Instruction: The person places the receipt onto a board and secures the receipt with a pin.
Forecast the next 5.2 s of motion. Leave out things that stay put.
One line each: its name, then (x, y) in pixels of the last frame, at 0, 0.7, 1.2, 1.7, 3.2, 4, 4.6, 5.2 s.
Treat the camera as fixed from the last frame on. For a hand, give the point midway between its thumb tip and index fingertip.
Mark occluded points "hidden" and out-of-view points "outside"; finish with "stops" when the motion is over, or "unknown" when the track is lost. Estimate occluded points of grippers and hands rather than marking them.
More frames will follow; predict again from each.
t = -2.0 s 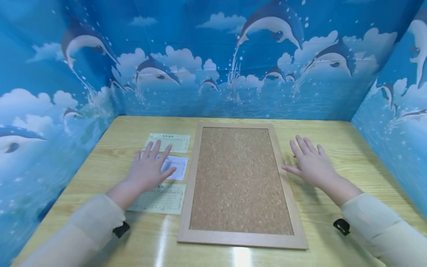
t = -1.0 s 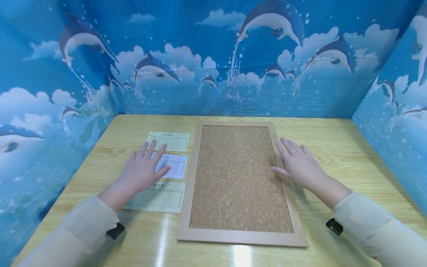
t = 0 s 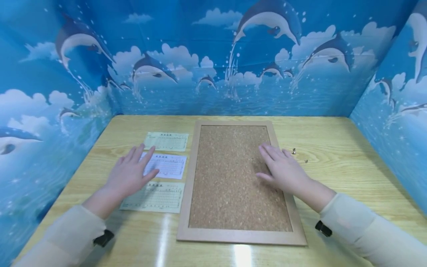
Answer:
left hand: (155, 158) (151, 160) (148, 162) (147, 165) (138, 169) (133, 174) (131, 183) (132, 186)
right hand: (258, 160) (248, 164) (240, 167) (232, 171) (214, 178) (200, 184) (191, 191) (185, 193)

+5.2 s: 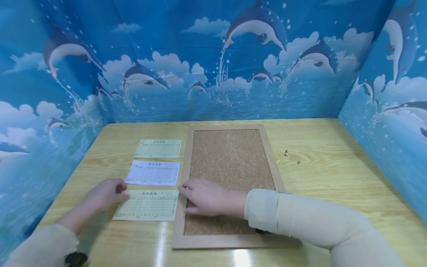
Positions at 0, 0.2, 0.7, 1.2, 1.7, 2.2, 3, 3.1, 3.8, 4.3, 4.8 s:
large pale green receipt: (147, 205) (147, 203) (143, 202) (136, 202) (135, 200) (141, 197) (145, 197) (146, 197) (151, 197) (156, 194) (166, 192)
left hand: (125, 194) (126, 195) (121, 191) (113, 191) (111, 192) (117, 191) (121, 190) (122, 190) (123, 188) (128, 192) (138, 188)
right hand: (180, 199) (180, 199) (178, 202) (176, 203) (172, 203) (171, 204) (175, 201) (176, 201) (180, 197) (185, 195) (195, 191)

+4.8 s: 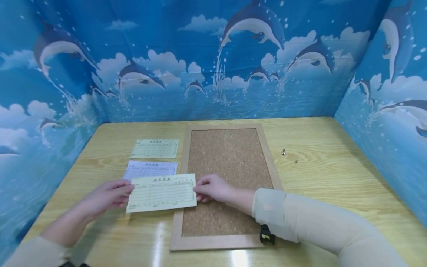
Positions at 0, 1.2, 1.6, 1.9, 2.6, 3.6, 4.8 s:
large pale green receipt: (163, 193) (184, 186) (192, 184) (196, 181) (206, 176) (214, 171) (223, 159)
left hand: (134, 190) (157, 184) (164, 182) (169, 180) (178, 172) (186, 170) (197, 158)
right hand: (192, 191) (212, 183) (220, 182) (224, 179) (232, 175) (240, 172) (249, 160)

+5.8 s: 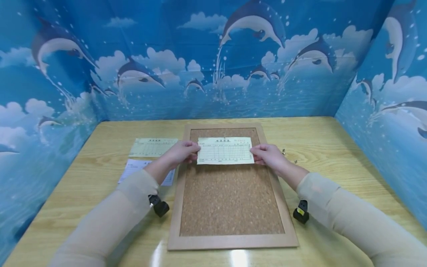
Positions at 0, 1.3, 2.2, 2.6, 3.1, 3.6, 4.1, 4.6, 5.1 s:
large pale green receipt: (225, 151) (227, 144) stops
left hand: (199, 149) (203, 142) (206, 149) (205, 149) (202, 145) (219, 155) unknown
right hand: (250, 151) (250, 144) (250, 141) (250, 141) (247, 143) (247, 143) (248, 142) (248, 142) (244, 151)

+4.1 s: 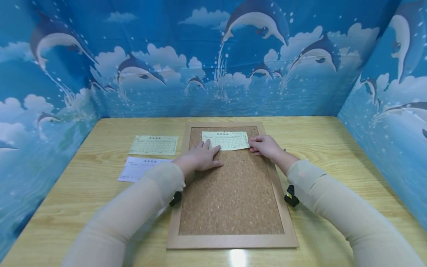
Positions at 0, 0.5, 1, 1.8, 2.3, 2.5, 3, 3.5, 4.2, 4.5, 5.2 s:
right hand: (249, 141) (249, 142) (245, 150) (251, 150) (265, 148) (269, 148) (282, 148) (293, 147) (299, 159) (298, 161) (297, 162)

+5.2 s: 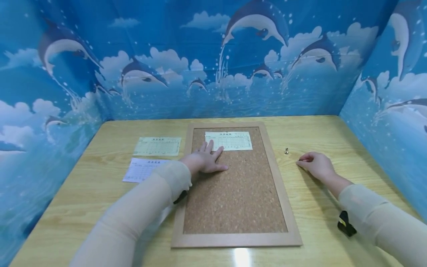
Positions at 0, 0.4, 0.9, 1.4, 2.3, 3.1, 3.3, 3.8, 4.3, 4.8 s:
small metal pushpin: (298, 161) (298, 160) (296, 157) (293, 155) (285, 148) (277, 143) (274, 140) (265, 138) (258, 136) (251, 134)
right hand: (299, 161) (298, 161) (296, 157) (294, 155) (285, 149) (278, 143) (274, 141) (266, 139) (259, 137) (251, 135)

